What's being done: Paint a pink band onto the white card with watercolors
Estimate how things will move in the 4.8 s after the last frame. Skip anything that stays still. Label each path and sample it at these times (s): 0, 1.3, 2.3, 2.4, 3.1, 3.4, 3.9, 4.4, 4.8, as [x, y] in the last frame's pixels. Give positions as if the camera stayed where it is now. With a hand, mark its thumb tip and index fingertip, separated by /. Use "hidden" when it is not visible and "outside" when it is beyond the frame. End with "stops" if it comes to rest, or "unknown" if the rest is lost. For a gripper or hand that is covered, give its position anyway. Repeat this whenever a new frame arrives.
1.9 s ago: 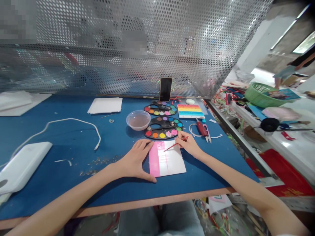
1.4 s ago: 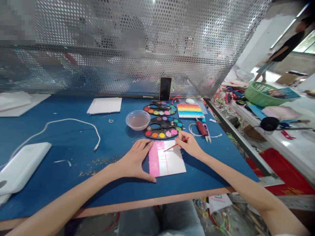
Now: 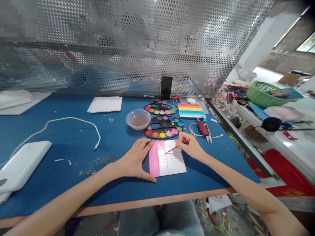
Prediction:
thin red paintbrush: [177, 146] [176, 147] [184, 132] [184, 132] [182, 133] [183, 133] [180, 135] [183, 136] [176, 141]
right hand: [175, 140]/[184, 144] [174, 140]/[182, 144] [183, 129]/[183, 136] [183, 129]/[184, 137] [182, 129]/[181, 137] [184, 128]/[182, 135] [180, 132]/[179, 137] [183, 131]/[181, 140] [174, 136]/[178, 142]

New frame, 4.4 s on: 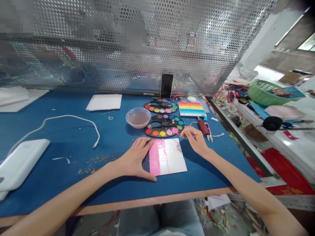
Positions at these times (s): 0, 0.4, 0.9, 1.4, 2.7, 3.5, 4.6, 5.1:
thin red paintbrush: [184, 134] [177, 140] [177, 144] [177, 145] [178, 145] [178, 148] [176, 145] [176, 145]
right hand: [184, 129]/[182, 139] [175, 135]/[179, 140] [172, 140]/[181, 143] stops

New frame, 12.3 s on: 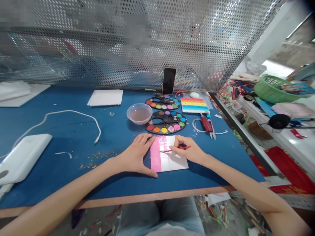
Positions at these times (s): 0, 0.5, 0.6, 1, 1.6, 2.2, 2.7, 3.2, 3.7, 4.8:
thin red paintbrush: [175, 149] [176, 147] [177, 148] [187, 135] [185, 123] [143, 110] [188, 123] stops
right hand: [170, 147]/[179, 148] [170, 145]/[178, 148] [171, 144]/[180, 147] [185, 128]/[184, 137] [190, 113]/[183, 125] [140, 104]/[141, 115] [192, 116]/[188, 127] [189, 119]/[186, 129] [190, 118]/[188, 131] [188, 119]/[188, 131]

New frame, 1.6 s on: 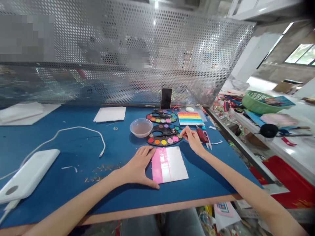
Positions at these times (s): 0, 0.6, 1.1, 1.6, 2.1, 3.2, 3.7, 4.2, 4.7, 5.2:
thin red paintbrush: [183, 135] [146, 125] [186, 135] stops
right hand: [186, 126]/[182, 137] [143, 120]/[144, 129] [189, 128]/[187, 138] [186, 131]/[184, 141] [187, 130]/[187, 142] [186, 132]/[186, 142] [184, 131]/[184, 142] [184, 132]/[184, 143] [185, 131]/[186, 143] [186, 131]/[188, 144]

